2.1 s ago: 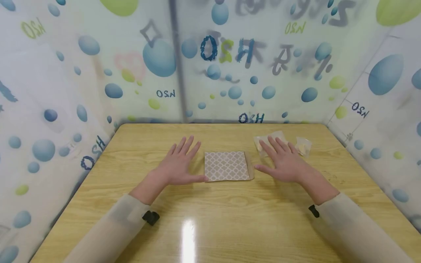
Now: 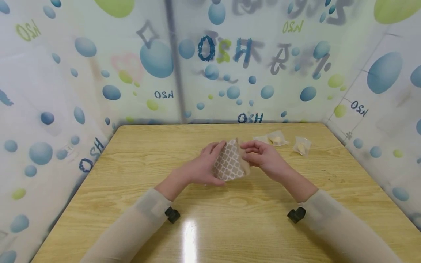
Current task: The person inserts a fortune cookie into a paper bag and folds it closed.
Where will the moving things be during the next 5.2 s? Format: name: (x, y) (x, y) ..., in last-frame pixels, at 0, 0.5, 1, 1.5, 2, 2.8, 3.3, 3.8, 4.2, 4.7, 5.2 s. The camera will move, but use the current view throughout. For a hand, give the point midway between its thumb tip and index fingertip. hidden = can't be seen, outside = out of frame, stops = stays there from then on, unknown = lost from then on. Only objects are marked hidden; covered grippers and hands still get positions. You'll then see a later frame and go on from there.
wrapped fortune cookie: (302, 146) (302, 146) (302, 146) (302, 146) (302, 146) (302, 146) (302, 146) (299, 146) (301, 150) (282, 148) (254, 158)
left hand: (222, 162) (227, 162) (222, 160) (223, 159) (219, 160) (212, 160) stops
right hand: (238, 151) (235, 152) (238, 153) (228, 161) (237, 156) (267, 144) (301, 139) (296, 144) (296, 148) (280, 145) (252, 153)

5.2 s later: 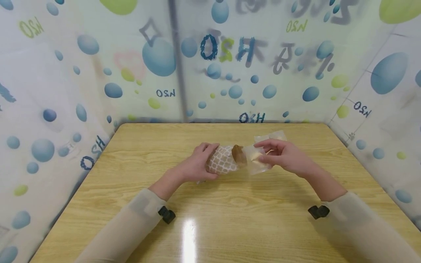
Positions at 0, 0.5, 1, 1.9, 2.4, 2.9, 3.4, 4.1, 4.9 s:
wrapped fortune cookie: (257, 158) (250, 158) (244, 161) (240, 161) (241, 161) hidden hidden hidden hidden
right hand: (254, 153) (247, 151) (242, 155) (243, 157) (240, 159) (239, 160) (264, 145) (279, 133) (278, 140)

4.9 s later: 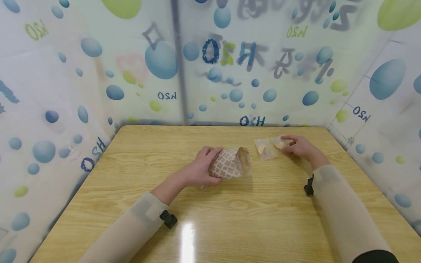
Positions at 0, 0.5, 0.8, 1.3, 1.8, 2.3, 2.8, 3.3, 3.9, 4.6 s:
wrapped fortune cookie: (281, 144) (289, 152) (283, 156) (262, 159) (252, 162) (246, 163) (242, 160) (242, 159) (241, 159) hidden
right hand: (278, 143) (285, 150) (282, 151) (263, 155) (251, 157) (243, 159) (247, 155) (246, 158) (244, 158) (238, 161)

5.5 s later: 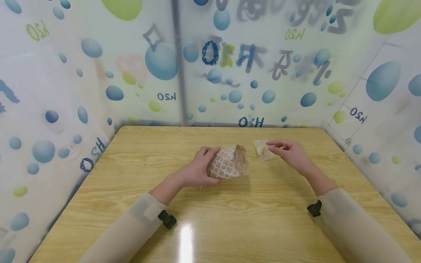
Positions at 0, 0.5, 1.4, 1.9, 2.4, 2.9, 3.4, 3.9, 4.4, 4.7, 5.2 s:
wrapped fortune cookie: (263, 150) (262, 149) (268, 157) (262, 159) (248, 161) (248, 165) (249, 166) (250, 168) (247, 165) (245, 164) (244, 161)
right hand: (265, 146) (260, 145) (263, 152) (260, 154) (247, 156) (245, 159) (245, 160) (245, 161) (243, 158) (241, 156) (237, 158)

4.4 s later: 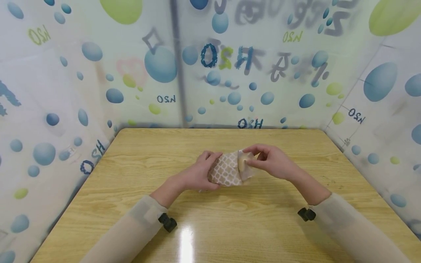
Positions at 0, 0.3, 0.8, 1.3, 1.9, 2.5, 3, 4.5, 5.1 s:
patterned brown paper bag: (226, 169) (225, 168) (227, 167) (224, 164) (225, 165) (228, 165) (223, 159) (229, 161) (229, 163)
wrapped fortune cookie: (245, 165) (243, 164) (242, 162) (238, 160) (239, 160) hidden hidden hidden hidden
left hand: (218, 170) (218, 168) (219, 167) (216, 164) (217, 165) (220, 165) (216, 162) (219, 155) (217, 155)
right hand: (242, 159) (240, 157) (236, 159) (242, 156) (241, 157) (236, 160) (243, 150) (234, 156) (235, 153)

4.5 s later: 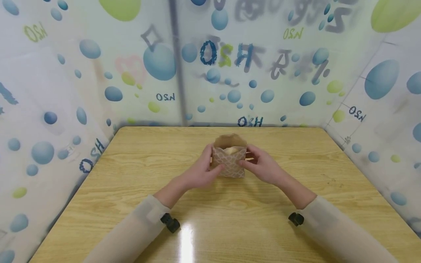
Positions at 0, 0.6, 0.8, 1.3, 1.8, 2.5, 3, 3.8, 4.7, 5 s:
patterned brown paper bag: (229, 160) (228, 162) (228, 162) (227, 163) (228, 163) (228, 167) stops

